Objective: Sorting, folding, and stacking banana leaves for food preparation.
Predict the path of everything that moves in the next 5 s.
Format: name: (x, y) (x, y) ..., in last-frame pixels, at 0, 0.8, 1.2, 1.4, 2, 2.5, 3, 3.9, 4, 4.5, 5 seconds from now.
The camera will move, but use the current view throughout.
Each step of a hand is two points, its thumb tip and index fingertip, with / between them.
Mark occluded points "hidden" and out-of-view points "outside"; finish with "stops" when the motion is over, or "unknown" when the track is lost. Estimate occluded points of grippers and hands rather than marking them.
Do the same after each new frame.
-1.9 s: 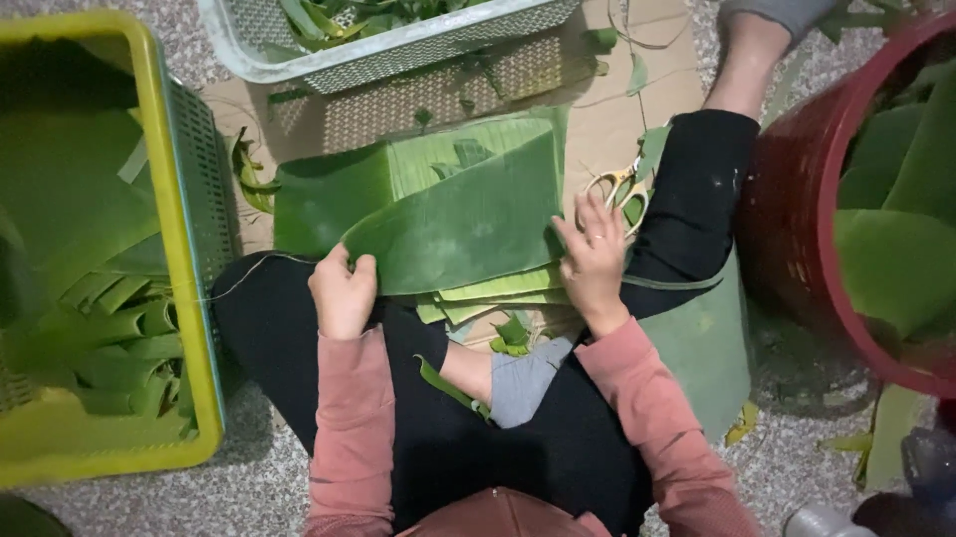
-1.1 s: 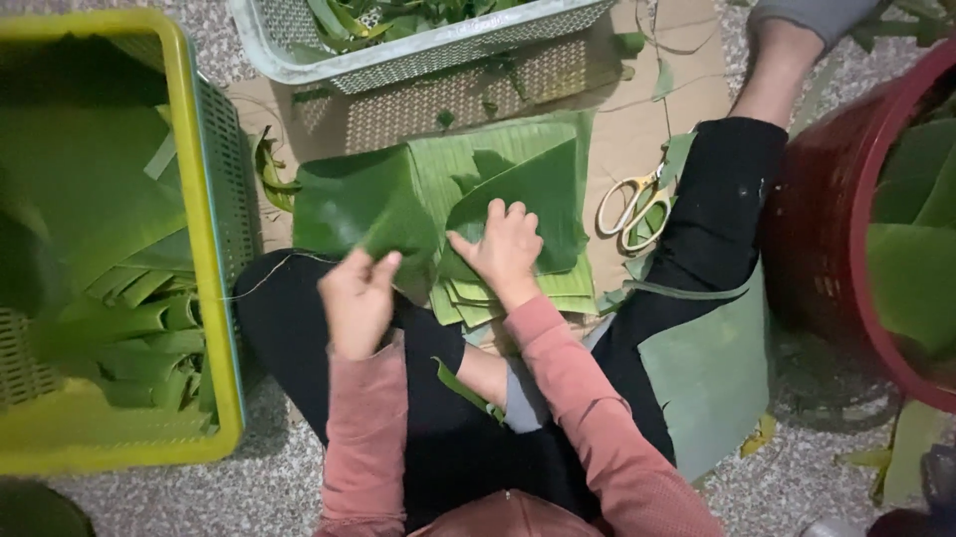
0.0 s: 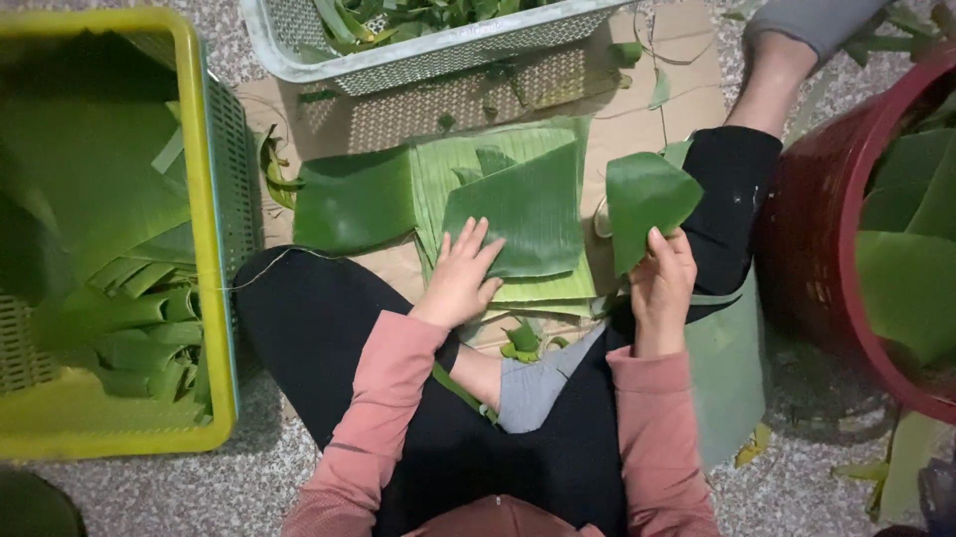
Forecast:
dark green pointed banana leaf: (518, 218) (224, 172) (213, 173) (222, 184) (521, 206) (464, 202) (385, 198) stops
small angular banana leaf piece: (648, 201) (506, 226) (540, 219) stops
glossy squarish banana leaf piece: (353, 200) (353, 200) (351, 202) (398, 201) (704, 180) (626, 202) (536, 299) (520, 324) (520, 333) (519, 339) (516, 340)
left hand: (496, 282)/(500, 241) (215, 228)/(229, 210) (223, 236)/(237, 209) (262, 246)/(250, 230) (494, 276)/(519, 235) (384, 208)/(329, 182) (513, 301)/(501, 264) (483, 252)/(507, 251) (507, 265)/(519, 256) (524, 307)/(525, 289) (522, 314)/(523, 294)
right hand: (655, 230)/(659, 224) (518, 200)/(506, 183) (398, 220)/(379, 208) (480, 186)/(457, 158) (730, 234)/(737, 217) (648, 255)/(656, 248) (572, 281)/(572, 271) (555, 312)/(547, 321) (550, 324)/(541, 331) (549, 317)/(537, 298) (527, 332)/(528, 300)

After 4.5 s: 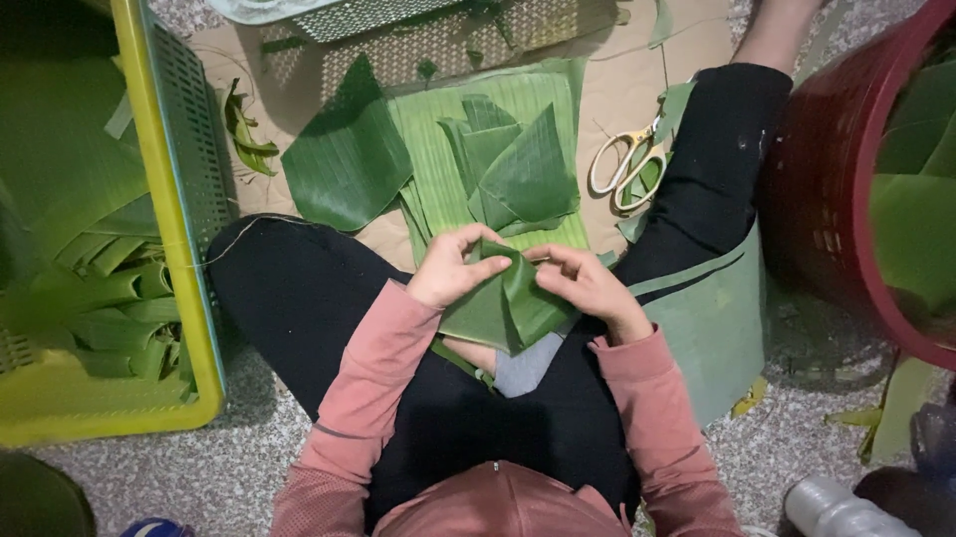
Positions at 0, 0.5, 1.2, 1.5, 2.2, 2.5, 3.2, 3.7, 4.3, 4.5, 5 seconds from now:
dark green pointed banana leaf: (347, 155) (347, 155) (347, 155) (347, 155) (347, 155) (338, 156) (337, 158) (324, 167) (540, 182) (526, 174) (518, 171)
glossy squarish banana leaf piece: (505, 301) (502, 303) (497, 303) (509, 165) (504, 167) (498, 181) (498, 181) (498, 181) hidden hidden hidden
left hand: (510, 268)/(511, 249) (508, 276)/(508, 254) (504, 267)/(501, 255) (368, 184)/(380, 161) (490, 221)/(496, 185) (424, 184)/(379, 127) (390, 145)/(372, 133) (374, 131)/(360, 125) (452, 210)/(468, 192) (443, 206)/(464, 192) (495, 243)/(484, 192)
right hand: (536, 278)/(523, 258) (514, 294)/(514, 260) (518, 287)/(520, 285) (573, 219)/(527, 194) (515, 222)/(512, 205) (509, 225)/(501, 207) (515, 225)/(498, 211) (520, 224)/(497, 209) (507, 223)/(508, 226) (528, 225)/(524, 231) (515, 192)/(509, 160)

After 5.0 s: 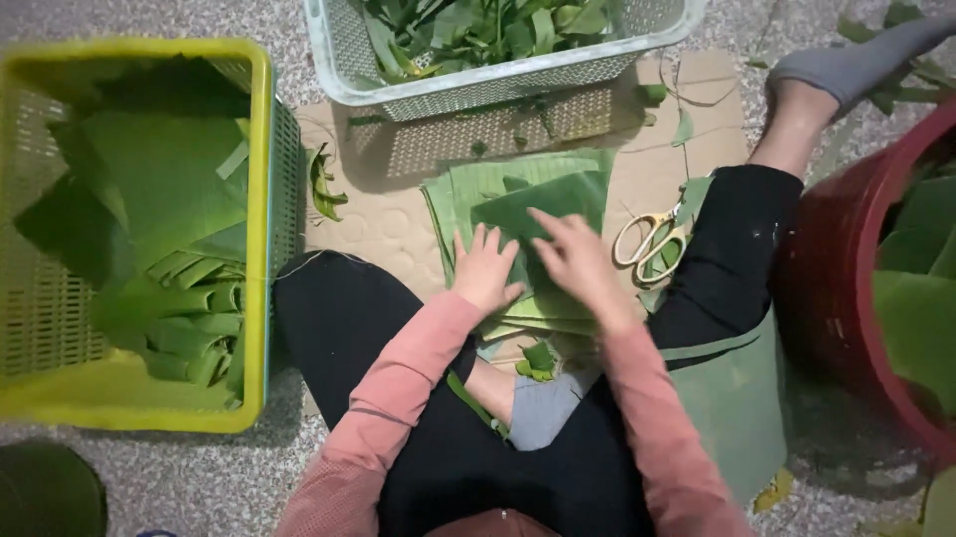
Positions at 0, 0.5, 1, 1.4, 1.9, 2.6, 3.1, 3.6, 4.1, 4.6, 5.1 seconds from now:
dark green pointed banana leaf: (541, 221) (563, 221) (563, 221) (563, 221) (563, 221) (563, 221) (563, 221) (563, 221) hidden hidden hidden
large light green banana leaf: (167, 182) (167, 182) (166, 163) (158, 152) (420, 180) (692, 196) (687, 196) (579, 231) (524, 228) stops
thin leaf fibre string: hidden hidden (548, 217) (548, 217) (548, 217) (548, 217) (567, 336) (589, 474) (593, 468) stops
left hand: (518, 294)/(512, 248) (517, 450)/(517, 451) (229, 232)/(193, 199) (172, 224)/(170, 214) (420, 275)/(388, 258) (553, 287)/(539, 252) (552, 392)/(542, 385) (534, 428)/(530, 415) (491, 257)/(445, 220) (490, 260)/(453, 226) (484, 256)/(452, 223)
right hand: (539, 248)/(536, 221) (510, 245)/(510, 211) (476, 305)/(493, 235) (473, 306)/(495, 237) (560, 275)/(556, 230) (701, 229)/(692, 228) (697, 234)/(699, 220) (603, 277)/(603, 244) (581, 263)/(618, 231) (638, 264)/(672, 230) outside

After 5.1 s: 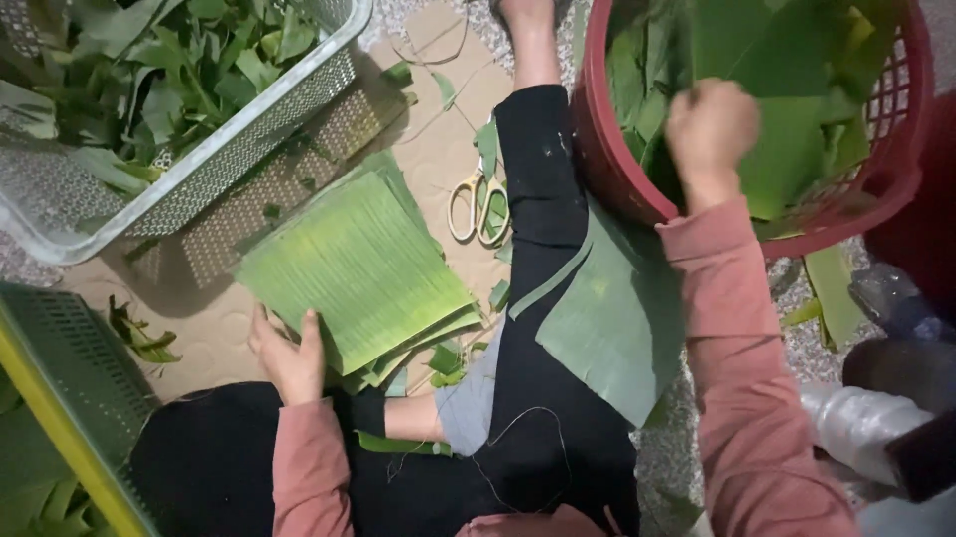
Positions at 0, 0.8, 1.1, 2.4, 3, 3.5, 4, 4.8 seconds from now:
dark green tapered banana leaf: (754, 52) (686, 29) (361, 225) (340, 263) (353, 266) stops
grey-green rectangular banana leaf piece: hidden hidden hidden (498, 263) (470, 221) stops
dark green rounded banana leaf piece: hidden hidden hidden hidden hidden (695, 93) (679, 255) (584, 362)
left hand: (310, 318)/(258, 307) (288, 323)/(261, 307) (232, 331)/(276, 304) (376, 288)/(373, 254) (242, 452)/(220, 424) (208, 477)/(168, 458) (425, 447)/(360, 371) (509, 394)/(513, 371)
right hand: (686, 103)/(698, 105) (707, 86)/(713, 45) (401, 281)/(371, 276) (551, 278)/(509, 269) (631, 139)/(634, 131) (739, 54)/(744, 53) (779, 232)/(826, 217) (762, 13)/outside

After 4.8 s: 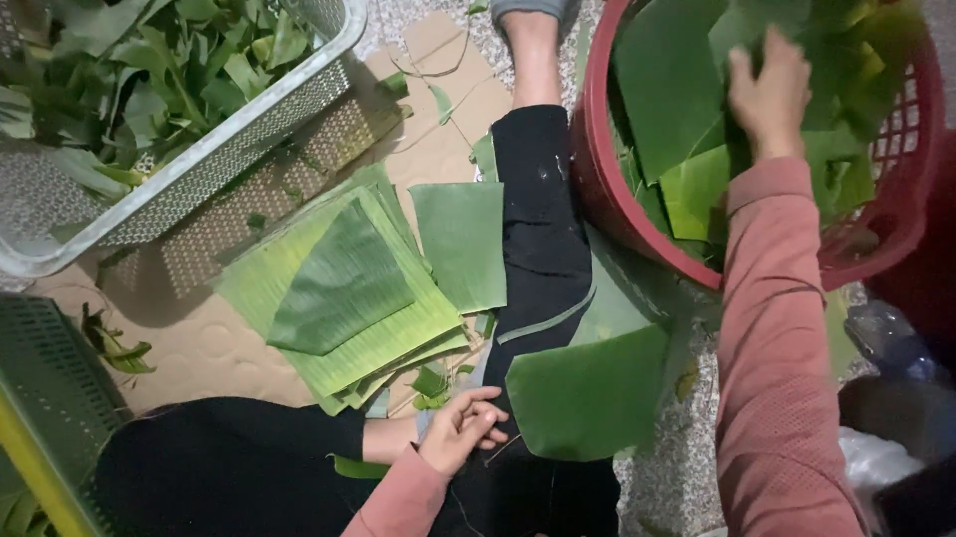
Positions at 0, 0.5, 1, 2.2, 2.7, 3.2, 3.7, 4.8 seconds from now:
long green banana leaf: (799, 52) (837, 81) (553, 287) (244, 308) (196, 332) (102, 385) stops
green rounded square banana leaf piece: hidden hidden hidden hidden (378, 208) (343, 274) (366, 343) (326, 291)
left hand: (491, 416)/(495, 393) (489, 415)/(493, 398) (452, 450)/(445, 394) (359, 303)/(342, 265) (365, 305)/(343, 266) (384, 332)/(367, 298) (348, 325)/(315, 297) (183, 341)/(176, 328)
right hand: (741, 53)/(777, 23) outside (683, 400)/(656, 376) (356, 224)/(363, 213) (385, 115)/(370, 113) (443, 233)/(455, 226) (416, 308)/(436, 230) (385, 311)/(391, 309)

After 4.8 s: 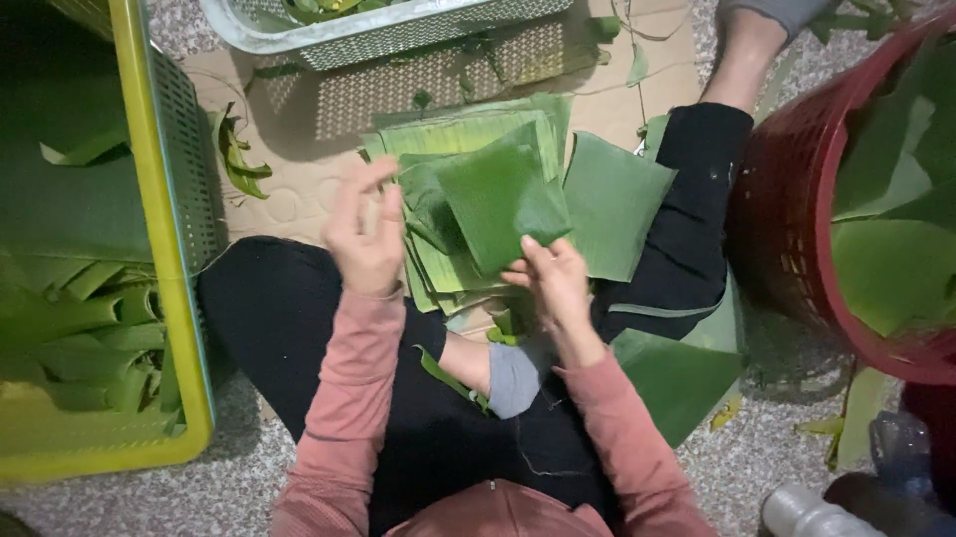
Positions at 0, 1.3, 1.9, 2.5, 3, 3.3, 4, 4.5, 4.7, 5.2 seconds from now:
grey-green rectangular banana leaf piece: (614, 203) (614, 203) (614, 206) (637, 166) (484, 209) (489, 206) (498, 191) stops
green rounded square banana leaf piece: (500, 201) (482, 196) (498, 199) (498, 199) hidden hidden hidden hidden hidden hidden
narrow banana leaf strip: hidden hidden hidden hidden hidden hidden (473, 293) (476, 310) (492, 323) (519, 353)
gold-handled scissors: hidden hidden hidden hidden (619, 191) (619, 191) (619, 191) (599, 171) (613, 169) (666, 422)
left hand: (404, 188)/(404, 173) (492, 232)/(487, 192) (496, 229)/(490, 190) (478, 200)/(483, 180) (434, 200)/(409, 163) (440, 204)/(444, 179) (437, 282)/(455, 265) (469, 273)/(463, 267) (492, 293)/(494, 290) (525, 328)/(526, 323)
right hand: (531, 245)/(533, 245) (466, 158)/(503, 133) (663, 209)/(693, 184) (670, 199)/(674, 183) (544, 209)/(532, 197) (546, 202)/(529, 197) (495, 338)/(459, 340) (585, 188)/(617, 165) (609, 184)/(634, 161) (641, 435)/(636, 368)

